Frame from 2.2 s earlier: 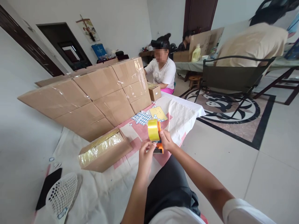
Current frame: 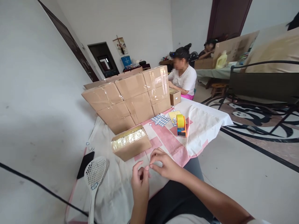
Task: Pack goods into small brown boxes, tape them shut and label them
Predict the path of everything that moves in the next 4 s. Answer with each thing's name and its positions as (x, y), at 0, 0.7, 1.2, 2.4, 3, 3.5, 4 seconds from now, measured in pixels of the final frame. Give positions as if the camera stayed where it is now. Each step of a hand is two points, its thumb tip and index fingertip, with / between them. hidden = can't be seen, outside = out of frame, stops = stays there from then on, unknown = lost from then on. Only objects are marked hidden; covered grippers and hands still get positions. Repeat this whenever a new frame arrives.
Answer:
small brown cardboard box: (131, 143) (129, 142) (129, 140) (125, 130) stops
left hand: (147, 166)/(144, 162) (130, 146)/(124, 139) (135, 147)/(130, 141) unknown
right hand: (150, 166)/(150, 167) (126, 131)/(127, 132) (146, 121)/(148, 119) (162, 113)/(160, 112) (163, 125)/(161, 124) (163, 118)/(162, 118) (163, 123)/(162, 118)

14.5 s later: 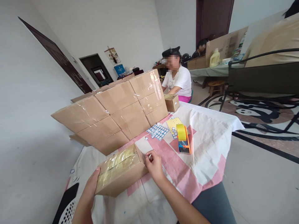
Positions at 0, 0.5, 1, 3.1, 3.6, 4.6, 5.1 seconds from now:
small brown cardboard box: (121, 170) (120, 174) (120, 175) (119, 175) (116, 181) (201, 150) (191, 108)
small white and blue label sticker: (150, 157) (152, 162) (152, 164) (146, 165) (146, 161) hidden hidden
left hand: (99, 167)/(104, 168) (97, 171)/(102, 170) (97, 173)/(102, 173) (102, 169)/(102, 173) (102, 170)/(101, 176) unknown
right hand: (148, 158)/(145, 157) (149, 162)/(146, 161) (148, 163)/(146, 164) (147, 185)/(147, 165) (150, 181)/(147, 160) (222, 172)/(224, 146) (191, 117)/(208, 105)

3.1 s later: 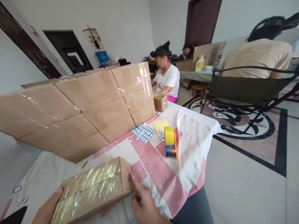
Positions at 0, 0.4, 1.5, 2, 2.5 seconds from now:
small brown cardboard box: (91, 190) (87, 198) (200, 163) (179, 107) (157, 103)
right hand: (128, 200)/(130, 175) (132, 195)/(129, 169) (211, 183)/(210, 151) (179, 119)/(196, 108) (168, 117)/(171, 117)

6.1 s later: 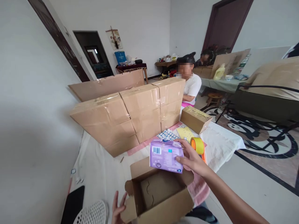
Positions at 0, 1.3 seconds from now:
purple tissue pack: (166, 156) (160, 182)
right hand: (176, 157)/(174, 142) (175, 199)/(156, 164)

